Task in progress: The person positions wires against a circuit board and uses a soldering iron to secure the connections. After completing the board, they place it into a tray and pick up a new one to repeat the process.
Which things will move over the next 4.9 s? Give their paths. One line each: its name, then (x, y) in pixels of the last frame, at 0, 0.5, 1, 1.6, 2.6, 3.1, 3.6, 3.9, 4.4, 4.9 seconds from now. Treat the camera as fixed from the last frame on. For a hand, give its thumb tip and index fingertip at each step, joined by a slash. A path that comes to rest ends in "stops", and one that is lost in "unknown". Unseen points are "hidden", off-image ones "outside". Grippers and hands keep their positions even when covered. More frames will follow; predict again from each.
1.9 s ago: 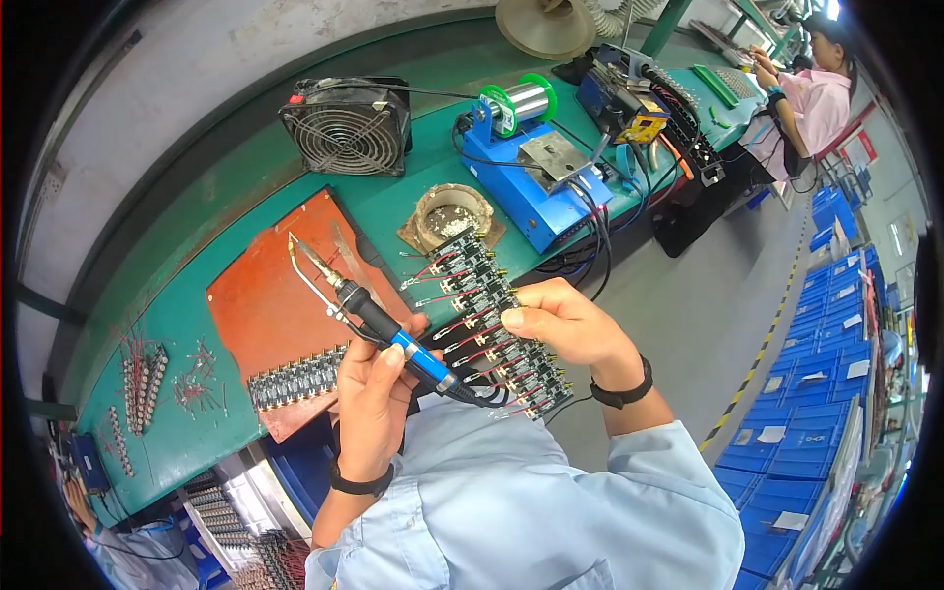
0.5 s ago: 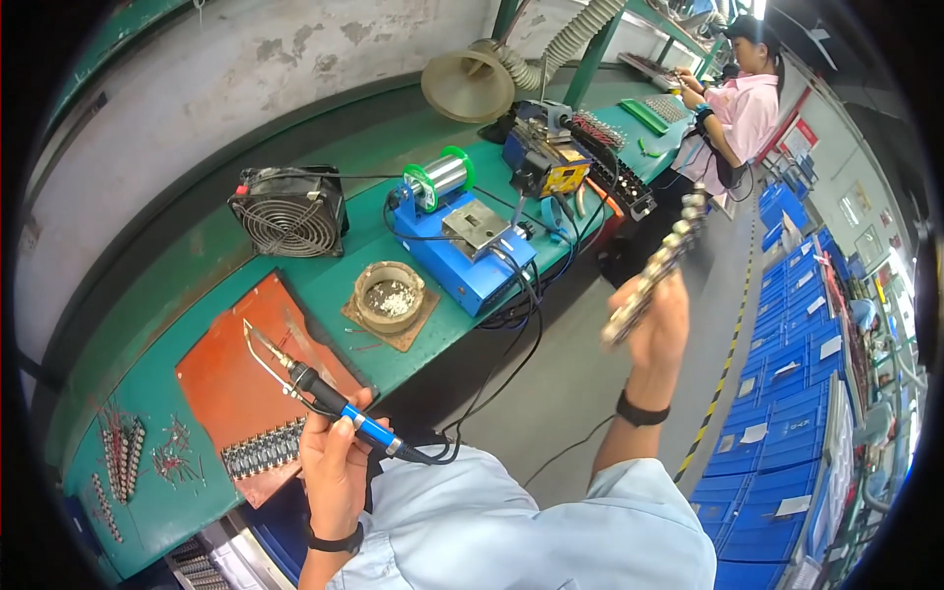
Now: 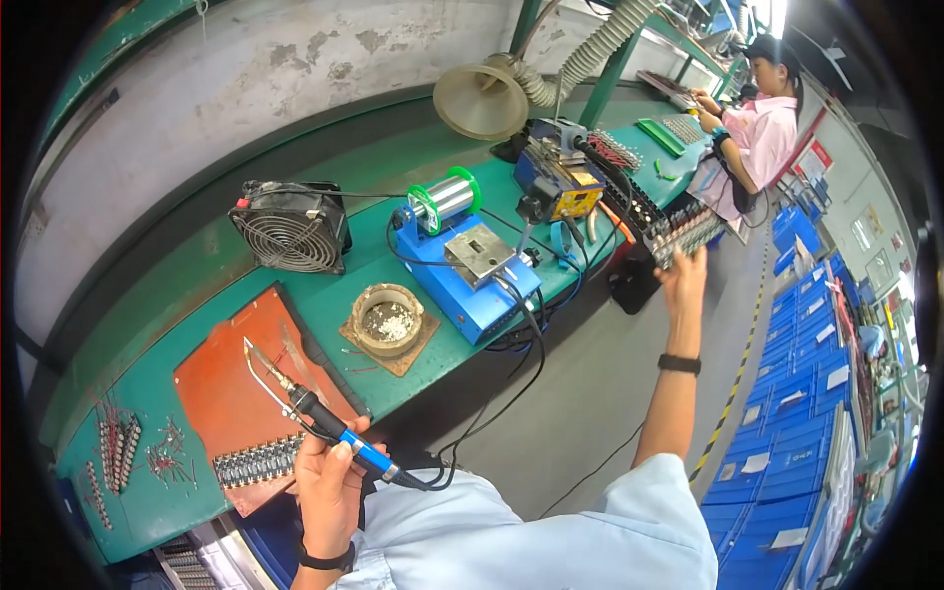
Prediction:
blue and black soldering iron: (325, 420) (332, 402) (329, 401) (335, 402) (298, 374) (299, 377) (294, 389) (272, 414) (271, 405) (269, 416)
circuit board strip with red wires: (684, 236) (657, 161) hidden hidden hidden hidden hidden hidden hidden hidden
short red LED wire: hidden hidden (186, 483) (186, 483) (186, 483) (203, 468) (232, 467) (259, 465) (250, 479) (254, 480)
left hand: (340, 443)/(342, 424) (353, 432)/(356, 414) (352, 424)/(359, 407) (368, 437)/(369, 411) (298, 507)/(281, 476) (209, 478)/(200, 478) (241, 475)/(237, 467) (274, 474)/(272, 469) (269, 470)/(268, 474) (267, 482)/(268, 487)
right hand: (679, 243)/(684, 233) (688, 161)/(681, 163) (675, 121)/(668, 105) (384, 462)/(411, 348) (302, 400)/(304, 341) (299, 404)/(305, 348) (298, 426)/(300, 365) (285, 462)/(269, 412) (285, 450)/(264, 410) (283, 465)/(265, 411)

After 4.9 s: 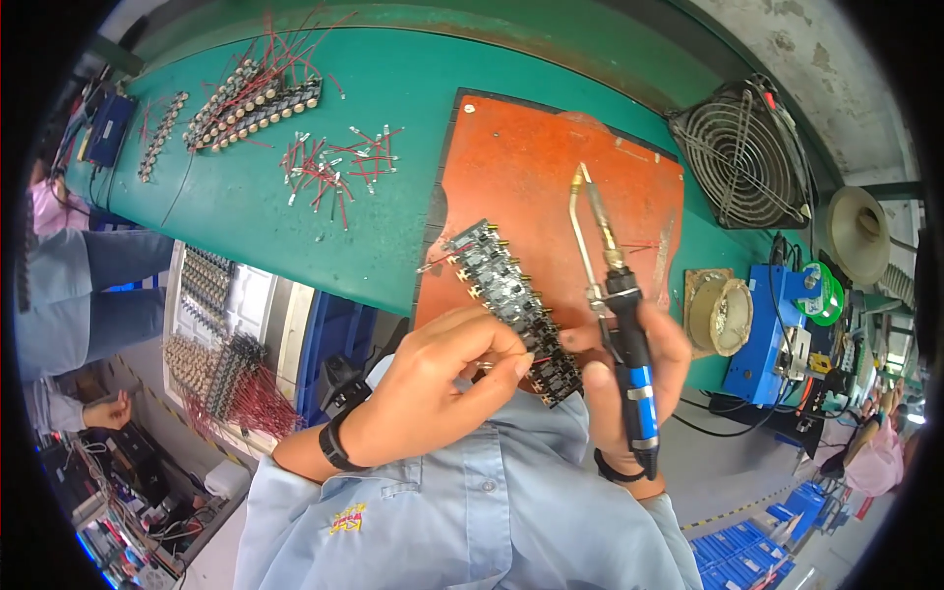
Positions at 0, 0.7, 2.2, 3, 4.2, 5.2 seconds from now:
blue and black soldering iron: (627, 320) (652, 358) (606, 352) (639, 337) (640, 325) (618, 308)
short red LED wire: (524, 361) (466, 263) (471, 266) hidden hidden (449, 268)
left hand: (519, 361)/(509, 363) (462, 282)/(439, 288) (455, 285)/(436, 288) (463, 258)/(456, 237) (469, 295)/(469, 286) (522, 363)/(528, 349)
right hand: (577, 375)/(629, 311) (638, 416)/(688, 344) (581, 403)/(631, 337) (622, 390)/(667, 333) (615, 379)/(644, 317) (575, 360)/(608, 307)

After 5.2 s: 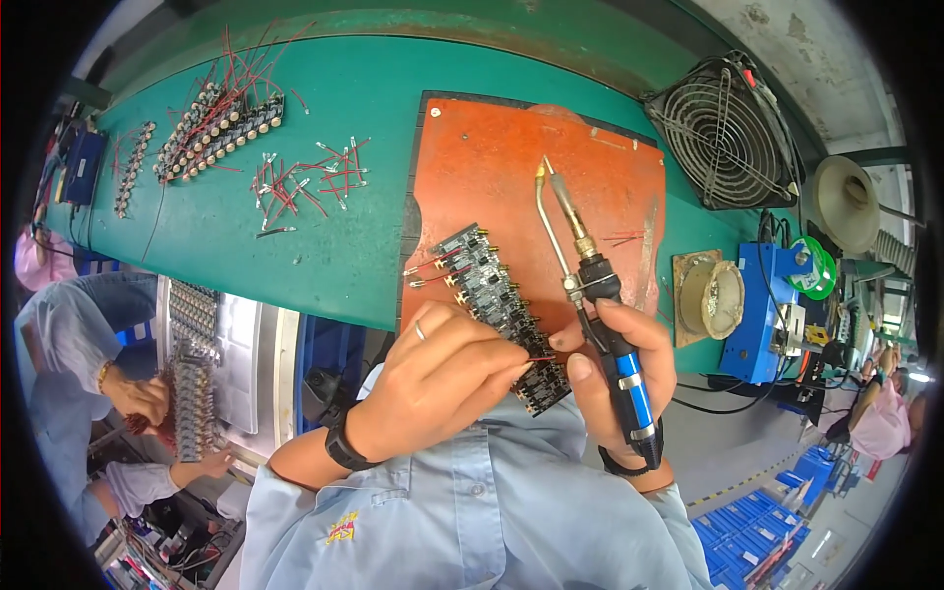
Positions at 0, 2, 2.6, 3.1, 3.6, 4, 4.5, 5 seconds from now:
blue and black soldering iron: (606, 307) (600, 369) (633, 364) (603, 368) (648, 348) (614, 366) (603, 366) (644, 343)
short red LED wire: (541, 358) (474, 288) hidden hidden hidden hidden hidden hidden
left hand: (513, 369)/(517, 356) (451, 307)/(451, 301) (451, 303)/(452, 296) (458, 302)/(455, 298) stops
right hand: (567, 363)/(596, 307) (579, 418)/(613, 356) (613, 422)/(653, 353) (581, 411)/(613, 351) (629, 397)/(675, 327) (604, 412)/(638, 340) (587, 412)/(614, 351) (631, 395)/(668, 328)

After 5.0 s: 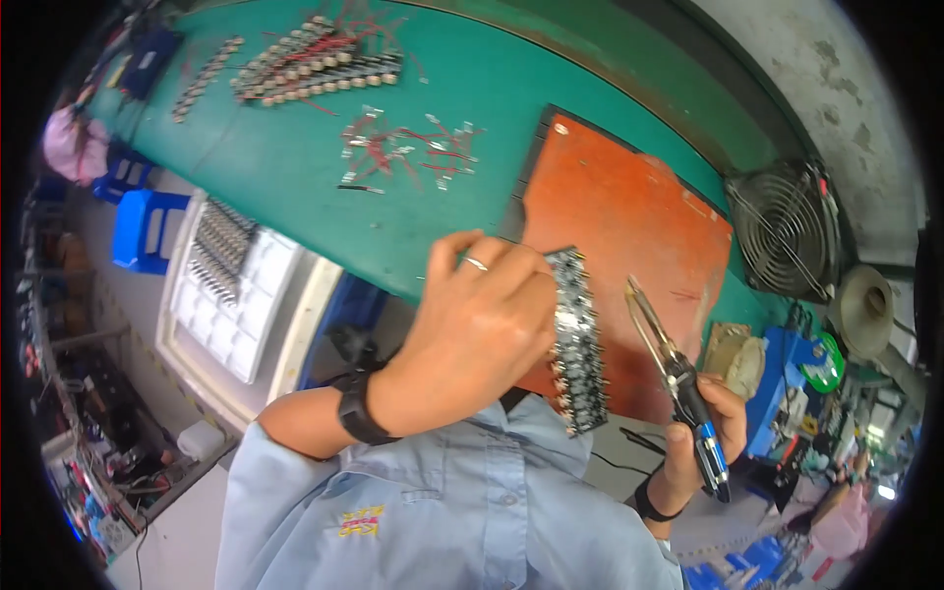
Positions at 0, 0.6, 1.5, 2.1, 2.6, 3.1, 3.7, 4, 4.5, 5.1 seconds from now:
blue and black soldering iron: (686, 394) (692, 387) (667, 372) (642, 369) (658, 358) (693, 396) (646, 421) (644, 426) (673, 421) (690, 395)
short red LED wire: (360, 187) (428, 234) (598, 357) (589, 397) (586, 380) (538, 332) (563, 328) (566, 328) (551, 330) (534, 331)
left hand: (537, 312)/(541, 308) (389, 199)/(384, 189) (573, 328)/(575, 318) (564, 400)/(574, 388) (558, 382)/(565, 369) (534, 333)/(537, 331) (536, 332)/(537, 329) (536, 333)/(537, 330) (533, 329)/(536, 325) (376, 200)/(368, 190)
right hand: (667, 437)/(707, 386) (678, 422)/(709, 371) (623, 410)/(659, 359) (598, 397)/(637, 363) (619, 398)/(651, 356) (672, 435)/(707, 382) (622, 451)/(659, 406) (619, 457)/(657, 410) (642, 462)/(691, 406) (674, 430)/(707, 377)

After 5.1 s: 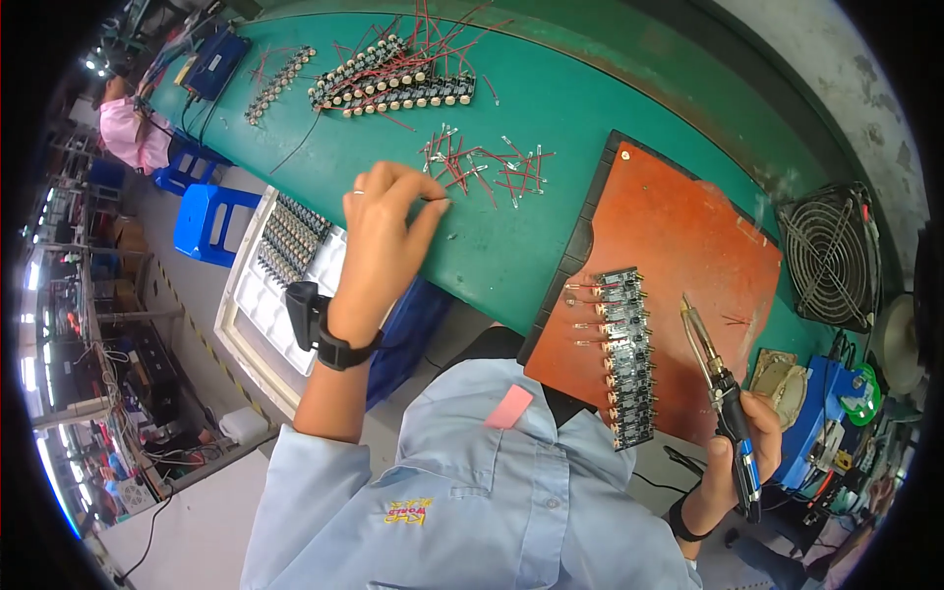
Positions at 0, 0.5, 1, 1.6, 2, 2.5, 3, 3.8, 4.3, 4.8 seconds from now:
blue and black soldering iron: (730, 413) (730, 417) (787, 423) (759, 403) (746, 391) (699, 382) (702, 387) (721, 383) (692, 374) (707, 384)
small red wire piece: (443, 204) hidden hidden hidden hidden (726, 298) stops
short red LED wire: hidden hidden hidden hidden (456, 182) (635, 406) (640, 418) (645, 396) (641, 409) (640, 401)
left hand: (447, 211)/(441, 202) (491, 245)/(485, 239) (706, 296)/(709, 290) (418, 195)/(412, 189) (451, 193)/(444, 187) (614, 409)/(614, 402) (618, 427)/(617, 417) (630, 401)/(631, 396) (625, 411)/(627, 405) (621, 402)/(627, 393)
right hand: (712, 446)/(748, 397) (710, 452)/(743, 401) (776, 456)/(799, 412) (749, 431)/(774, 388) (734, 427)/(761, 381) (662, 419)/(695, 379) (655, 424)/(698, 382) (674, 419)/(725, 369) (653, 409)/(693, 356) (664, 411)/(702, 373)

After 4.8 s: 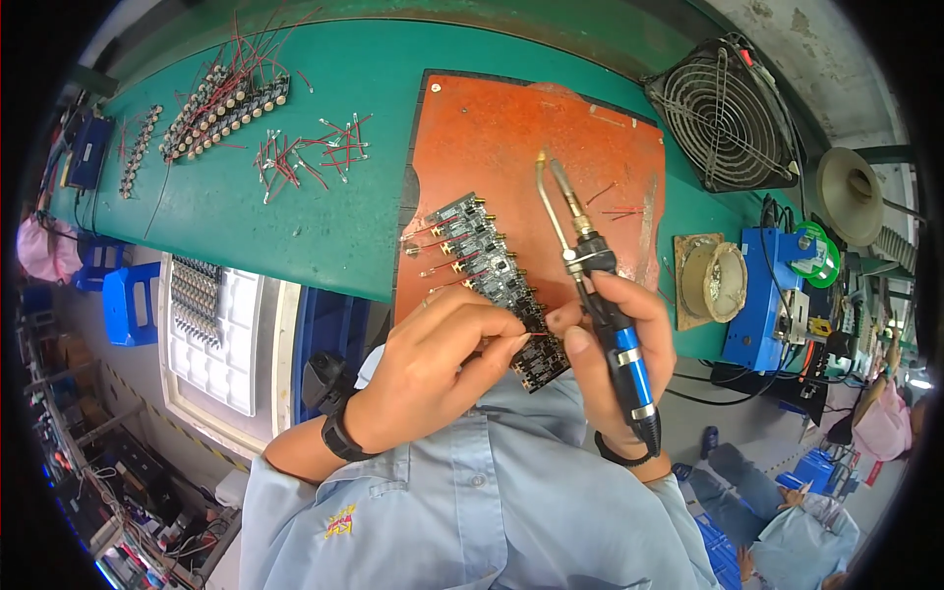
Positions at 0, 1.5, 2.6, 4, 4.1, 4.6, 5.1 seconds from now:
blue and black soldering iron: (603, 292) (638, 372) (649, 369) (643, 326) (644, 330) (642, 321) (607, 294)
short red LED wire: (535, 333) (489, 289) hidden (456, 284) (456, 284) (456, 284) hidden
short red LED wire: hidden hidden hidden (350, 228) (357, 248) (431, 280) (536, 325)
left hand: (511, 341)/(511, 329) (471, 303)/(469, 299) (473, 303)/(472, 301) (323, 243)/(314, 234) (339, 243)/(328, 232) (356, 240)/(352, 238) (495, 324)/(498, 308)
right hand: (564, 336)/(591, 281) (609, 415)/(649, 350) (612, 422)/(656, 353) (627, 368)/(656, 304) (627, 370)/(655, 306) (627, 367)/(657, 304) (587, 342)/(608, 266)

